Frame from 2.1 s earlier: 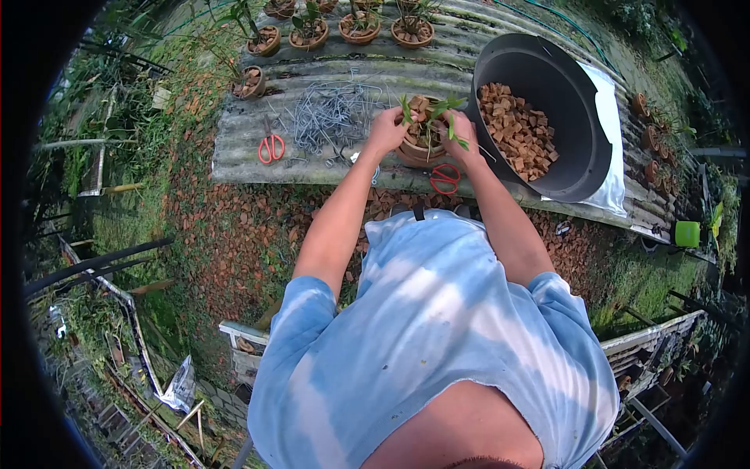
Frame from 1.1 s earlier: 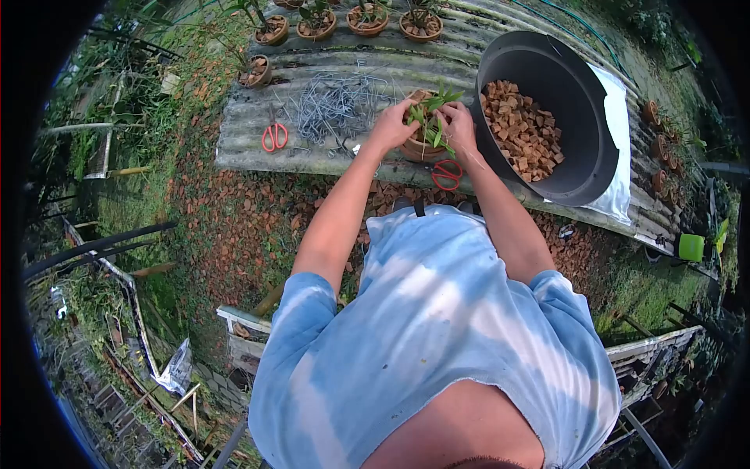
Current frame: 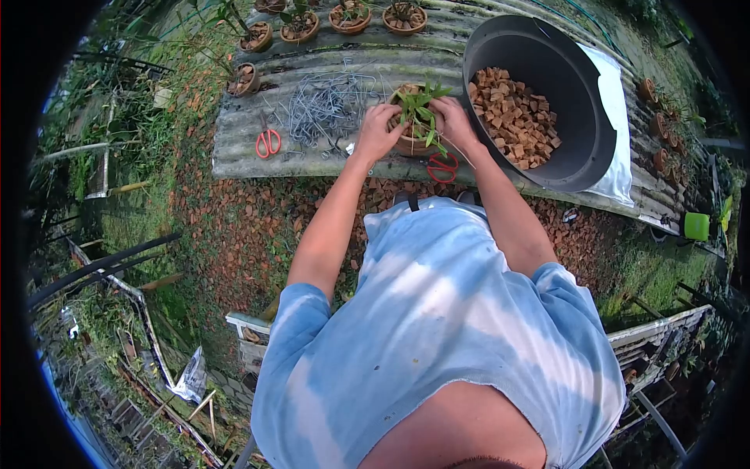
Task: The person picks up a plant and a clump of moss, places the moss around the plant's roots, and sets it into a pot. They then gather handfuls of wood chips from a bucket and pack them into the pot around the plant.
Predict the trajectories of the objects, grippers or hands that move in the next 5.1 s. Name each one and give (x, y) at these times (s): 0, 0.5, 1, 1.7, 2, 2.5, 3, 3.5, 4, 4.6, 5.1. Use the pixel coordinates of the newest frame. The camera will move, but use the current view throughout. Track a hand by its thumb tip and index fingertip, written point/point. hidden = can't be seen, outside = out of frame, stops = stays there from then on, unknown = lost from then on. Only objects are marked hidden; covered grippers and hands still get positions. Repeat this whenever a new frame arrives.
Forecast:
left hand: (404, 124)/(398, 109) (409, 118)/(404, 109) (410, 117)/(405, 113) (407, 115)/(403, 109) (407, 117)/(404, 109) (408, 118)/(404, 109) (407, 117)/(404, 108) (408, 119)/(405, 110) (413, 119)/(409, 111) (400, 124)/(395, 119) (396, 111)/(394, 109)
right hand: (438, 112)/(427, 98) (427, 129)/(427, 115) (429, 101)/(430, 103) (431, 117)/(433, 107) (435, 117)/(433, 113) (437, 116)/(432, 108) (439, 107)/(429, 100) (431, 122)/(434, 113) (433, 121)/(435, 113) (435, 129)/(437, 121) (439, 135)/(438, 111)

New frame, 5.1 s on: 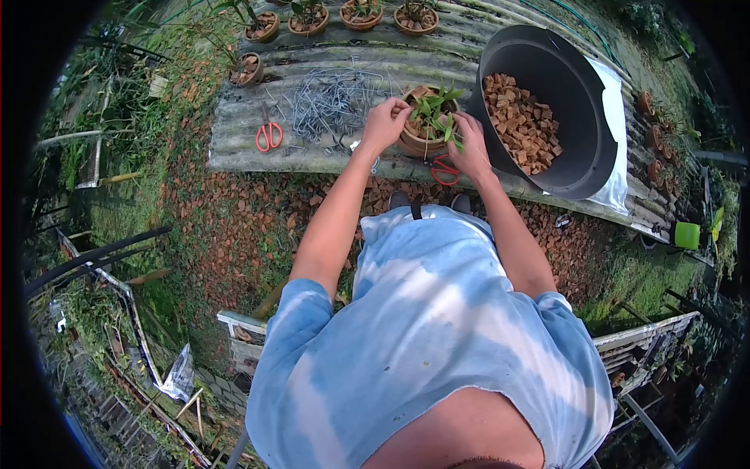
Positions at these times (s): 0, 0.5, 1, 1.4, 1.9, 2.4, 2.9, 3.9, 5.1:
left hand: (410, 111)/(407, 108) (413, 134)/(411, 124) (422, 150)/(417, 153) (531, 176)/(527, 179) (524, 151)/(514, 143) (516, 148)/(504, 140) (503, 150)/(498, 133) (514, 133)/(499, 126) (525, 135)/(521, 138)
right hand: (452, 137)/(452, 114) (455, 147)/(458, 129) (460, 157)/(459, 153) (535, 164)/(529, 173) (521, 161)/(523, 136) (507, 162)/(508, 132) (528, 158)/(522, 137) (521, 145)/(525, 145) (517, 139)/(517, 137)

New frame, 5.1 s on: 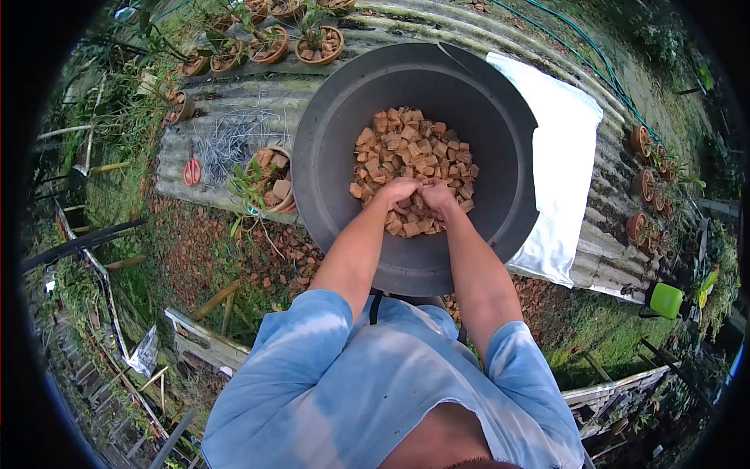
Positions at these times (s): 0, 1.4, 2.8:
handful of brown wood chips: (416, 193) (392, 177) (211, 211)
left hand: (422, 186)/(422, 187) (367, 161)/(370, 152) (202, 198)/(208, 190)
right hand: (414, 189)/(420, 185) (415, 158)/(409, 158) (289, 183)/(296, 175)

